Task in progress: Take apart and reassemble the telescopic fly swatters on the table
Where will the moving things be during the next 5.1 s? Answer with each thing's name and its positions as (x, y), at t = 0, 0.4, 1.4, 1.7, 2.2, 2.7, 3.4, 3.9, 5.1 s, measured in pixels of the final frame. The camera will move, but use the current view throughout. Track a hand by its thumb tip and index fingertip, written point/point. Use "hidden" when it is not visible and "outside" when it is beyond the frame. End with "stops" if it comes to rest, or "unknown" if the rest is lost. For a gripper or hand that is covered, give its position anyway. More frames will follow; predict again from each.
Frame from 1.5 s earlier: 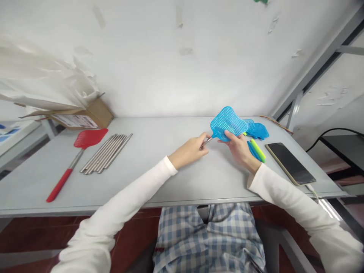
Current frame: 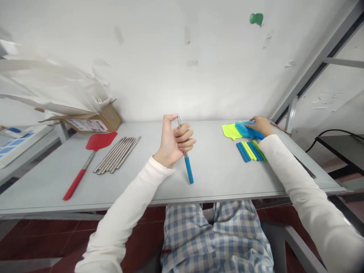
blue handle grip: (189, 170) (197, 161) (229, 147) (232, 148) (236, 149) (241, 151) stops
steel telescopic rod: (182, 135) (182, 134) (167, 144) (150, 144) (130, 148) (129, 153) stops
red mesh swatter head: (101, 140) (101, 140) (101, 140) (101, 140) (101, 140) (101, 140) (228, 127) (242, 116) (248, 129)
red handle grip: (75, 184) (75, 184) (75, 184) (75, 184) (75, 184) hidden hidden hidden (190, 166)
steel telescopic rod: (89, 160) (89, 160) (89, 160) (89, 160) (89, 160) (134, 153) (205, 142) (217, 139) (179, 137)
left hand: (178, 112)/(174, 133) (176, 116)/(179, 122) (174, 141)/(171, 132) (160, 153)/(159, 137) (137, 149)/(140, 141) unknown
right hand: (246, 124)/(251, 120) (201, 152)/(199, 157) (228, 147)/(229, 150) (238, 150)/(233, 139) (233, 146)/(228, 145) (208, 158)/(204, 160) (226, 128)/(219, 128) (248, 109)/(243, 110) (248, 120)/(255, 113)

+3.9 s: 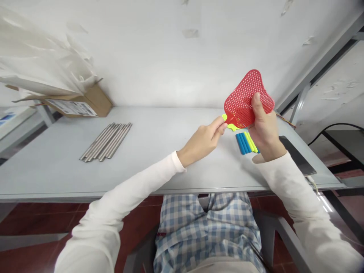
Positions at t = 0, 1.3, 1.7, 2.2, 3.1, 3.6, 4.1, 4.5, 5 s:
red mesh swatter head: (249, 101) (251, 119) stops
red handle grip: hidden (181, 160) (194, 143) (195, 161) (239, 135) (238, 141) stops
steel telescopic rod: (215, 129) (162, 127) (166, 119) (135, 112) (127, 131) (124, 137) stops
left hand: (225, 127)/(223, 135) (172, 103)/(167, 122) (173, 96)/(168, 112) (140, 95)/(131, 100) (140, 136)/(137, 124) (187, 137)/(193, 133) (191, 138)/(197, 133) (191, 138)/(197, 133) (169, 132)/(173, 127)
right hand: (255, 94)/(249, 96) (251, 109)/(260, 102) (196, 138)/(196, 142) (197, 158)/(203, 174) (238, 142)/(231, 135) (201, 145)/(199, 145) stops

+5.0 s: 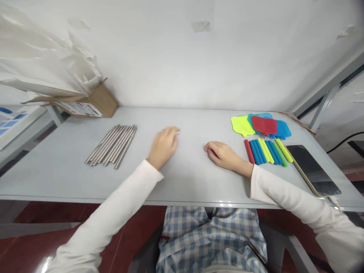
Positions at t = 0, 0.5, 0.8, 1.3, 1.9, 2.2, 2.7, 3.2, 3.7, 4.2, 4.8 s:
red handle grip: (249, 152) (249, 152) (249, 152) (249, 152) (249, 152) (249, 152) (239, 149) (230, 146) (224, 137) (223, 138) (219, 141)
steel telescopic rod: (126, 147) (126, 147) (131, 143) (205, 137) (206, 143) (207, 144) (204, 134) (195, 130) (194, 132) (195, 131) (196, 137)
left hand: (175, 137)/(179, 131) (128, 143)/(126, 142) (134, 144)/(134, 138) (204, 130)/(204, 128) (206, 136)/(206, 133) (208, 141)/(205, 135) (202, 129)/(198, 126) (191, 130)/(190, 128) (189, 132)/(188, 129) (193, 130)/(191, 129) (211, 141)/(214, 137)
right hand: (210, 151)/(207, 153) (210, 151)/(207, 152) (211, 151)/(207, 152) (212, 149)/(207, 150) (216, 142)/(212, 142) (224, 144)/(225, 143) (240, 144)/(234, 144) (228, 144)/(232, 143) (224, 138)/(222, 138) (222, 139)/(221, 138) (218, 142)/(215, 140)

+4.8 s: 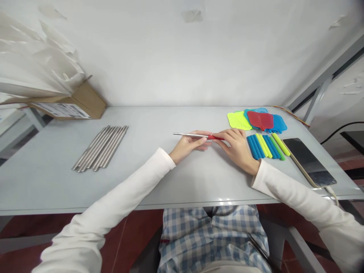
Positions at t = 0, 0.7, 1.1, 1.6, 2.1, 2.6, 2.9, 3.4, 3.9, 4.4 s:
red mesh swatter head: (260, 120) (260, 118) (265, 111) (234, 115) (240, 115) (239, 116) (241, 117) (243, 121) (240, 123) (240, 123)
red handle grip: (217, 138) (192, 145) (179, 135) (167, 133) (166, 135) (166, 137) (166, 137) (165, 136) (163, 136) (162, 138)
steel telescopic rod: (192, 135) (179, 121) (194, 129) (199, 139) (201, 131) (201, 130) (201, 130) (200, 131) stops
left hand: (208, 139)/(210, 134) (192, 120)/(193, 130) (195, 129)/(194, 131) (196, 135)/(200, 133) (195, 133)/(199, 127) (196, 133)/(198, 126) (195, 132)/(198, 126) (195, 132)/(198, 126) (196, 132)/(197, 129) (197, 132)/(197, 131)
right hand: (215, 140)/(212, 137) (254, 121)/(272, 116) (258, 116)/(280, 103) (241, 111)/(238, 119) (231, 124)/(233, 120) (231, 123)/(232, 119) (231, 124)/(231, 120) (229, 126)/(229, 123) (225, 130)/(225, 127) (224, 131)/(225, 125)

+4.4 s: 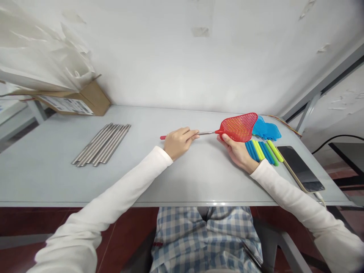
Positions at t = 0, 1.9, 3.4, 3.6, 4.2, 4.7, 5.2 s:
blue handle grip: (250, 156) (250, 156) (240, 155) (228, 155) (222, 137) (219, 138) (198, 153)
steel telescopic rod: (118, 144) (118, 144) (198, 128) (194, 131) (192, 130) (196, 131) (193, 129)
red mesh swatter head: (238, 127) (78, 125) stops
red handle grip: (165, 137) hidden (20, 181) stops
steel telescopic rod: (202, 133) (52, 147) (52, 151) stops
left hand: (198, 135)/(197, 134) (59, 148)/(53, 146) (195, 124)/(193, 127) (193, 127)/(190, 129) (188, 128)/(186, 127) (198, 132)/(195, 129) (201, 131)/(200, 139)
right hand: (223, 135)/(224, 130) (212, 145)/(210, 150) (236, 150)/(235, 150) (227, 150)/(222, 145) (222, 138)/(219, 135) (219, 140)/(217, 137) (237, 122)/(237, 123)

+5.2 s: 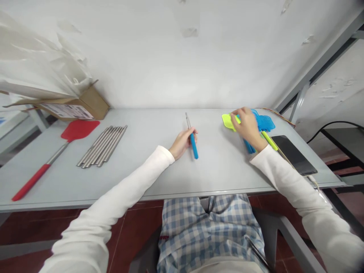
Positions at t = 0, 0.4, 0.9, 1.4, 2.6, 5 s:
blue mesh swatter head: (254, 117) (247, 116) (246, 109) (224, 111) (227, 114) (91, 128)
blue handle grip: (194, 146) (181, 144) (168, 137) (169, 140) (166, 142) hidden
steel telescopic rod: (189, 125) (192, 120) (197, 128) (200, 131) (197, 130) (73, 150)
left hand: (196, 127)/(197, 134) (193, 122)/(199, 127) (193, 131)/(194, 128) (194, 132)/(195, 134) (191, 133)/(193, 135) (75, 151)/(64, 151)
right hand: (230, 117)/(231, 117) (245, 120)/(258, 116) (243, 110)/(248, 107) (224, 118)/(225, 118) (222, 124)/(222, 118) (212, 138)/(210, 133)

